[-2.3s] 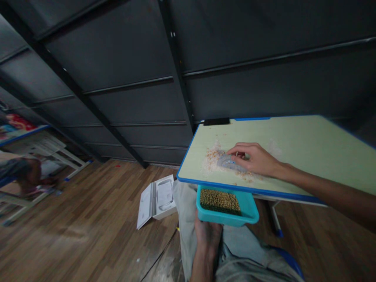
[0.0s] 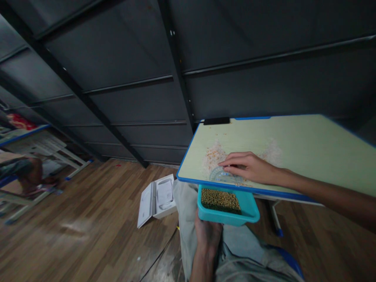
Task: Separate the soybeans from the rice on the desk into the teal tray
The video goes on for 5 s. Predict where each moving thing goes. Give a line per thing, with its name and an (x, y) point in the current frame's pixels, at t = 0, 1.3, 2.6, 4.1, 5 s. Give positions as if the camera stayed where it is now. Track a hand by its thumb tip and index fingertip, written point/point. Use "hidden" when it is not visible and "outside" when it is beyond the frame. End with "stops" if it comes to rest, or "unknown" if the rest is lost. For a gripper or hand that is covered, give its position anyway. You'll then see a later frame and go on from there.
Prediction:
teal plastic tray: (228, 204) (221, 206) (230, 216) (232, 216) (233, 215)
clear plastic protractor: (225, 175) (229, 166) (247, 172) (244, 178) (245, 174)
left hand: (205, 202)/(210, 192) (203, 203)/(204, 193) (216, 208)/(220, 197) stops
right hand: (226, 170)/(217, 168) (230, 161)/(224, 159) (248, 166)/(240, 164) (247, 173)/(238, 170) (248, 169)/(240, 167)

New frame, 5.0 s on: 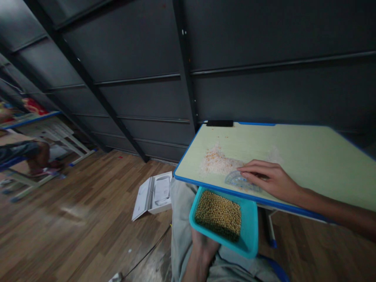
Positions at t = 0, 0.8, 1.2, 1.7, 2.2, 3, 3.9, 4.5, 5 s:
clear plastic protractor: (241, 181) (240, 184) (241, 179) (249, 161) (244, 171) (242, 185) (242, 180) (242, 183) (242, 183)
right hand: (245, 176)/(237, 173) (244, 179)/(236, 175) (245, 176)/(238, 172) (256, 158)/(249, 156) (250, 168)/(242, 165) (247, 182)/(237, 180) (249, 176)/(238, 173) (248, 178)/(238, 177) (246, 178)/(238, 178)

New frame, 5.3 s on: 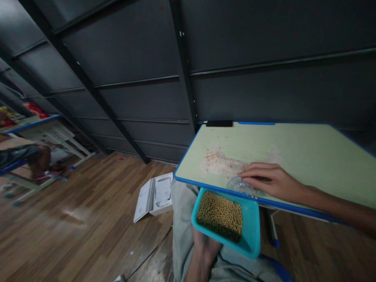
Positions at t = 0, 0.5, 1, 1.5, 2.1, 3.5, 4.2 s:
clear plastic protractor: (242, 186) (243, 178) (242, 177) (242, 182) (242, 187) (242, 183) (242, 183)
left hand: (210, 207)/(216, 197) (208, 208)/(213, 200) stops
right hand: (246, 181)/(238, 179) (249, 175)/(239, 172) (248, 174)/(239, 171) (247, 178)/(238, 176) (247, 183)/(238, 181) (248, 179)/(239, 177) (248, 179)/(239, 177)

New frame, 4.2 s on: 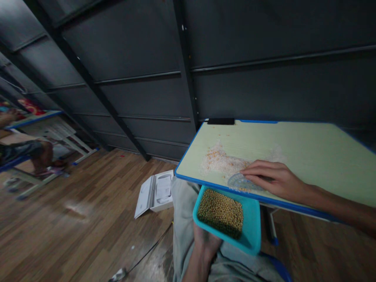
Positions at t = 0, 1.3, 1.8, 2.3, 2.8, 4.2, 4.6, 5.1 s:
clear plastic protractor: (244, 182) (244, 185) (243, 174) (250, 159) (256, 155) (250, 161) (248, 163) (248, 166)
right hand: (250, 178)/(241, 176) (249, 182)/(239, 180) (251, 173)/(242, 169) (258, 158)/(251, 155) (260, 152)/(255, 150) (255, 159)/(249, 157) (255, 161)/(249, 159) (254, 163)/(247, 161)

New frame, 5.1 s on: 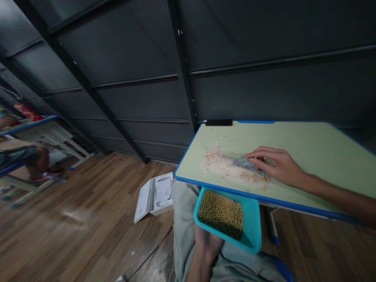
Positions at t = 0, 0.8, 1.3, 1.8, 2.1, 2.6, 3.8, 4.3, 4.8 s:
clear plastic protractor: (246, 164) (246, 167) (245, 170) (245, 171) (245, 171) (245, 172) (244, 169) (244, 173) (244, 176)
right hand: (252, 161)/(245, 159) (252, 163)/(244, 162) (251, 165)/(243, 164) (251, 167)/(243, 165) (251, 167)/(244, 165) (252, 168)/(243, 166) (251, 165)/(243, 163) (251, 169)/(242, 167) (251, 172)/(241, 171)

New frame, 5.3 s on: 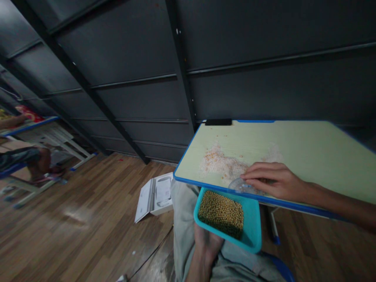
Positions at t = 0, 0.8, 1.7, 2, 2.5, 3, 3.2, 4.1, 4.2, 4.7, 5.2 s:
clear plastic protractor: (244, 186) (243, 172) (241, 185) (242, 174) (242, 173) (242, 179) (242, 181) (242, 177) (242, 178) (242, 183) (242, 184)
right hand: (251, 182)/(242, 181) (250, 171)/(242, 168) (249, 182)/(240, 180) (250, 174)/(241, 170) (250, 171)/(241, 168) (250, 176)/(241, 174) (250, 178)/(240, 177) (250, 174)/(240, 172) (250, 175)/(241, 173) (248, 179)/(240, 178) (247, 179)/(240, 178)

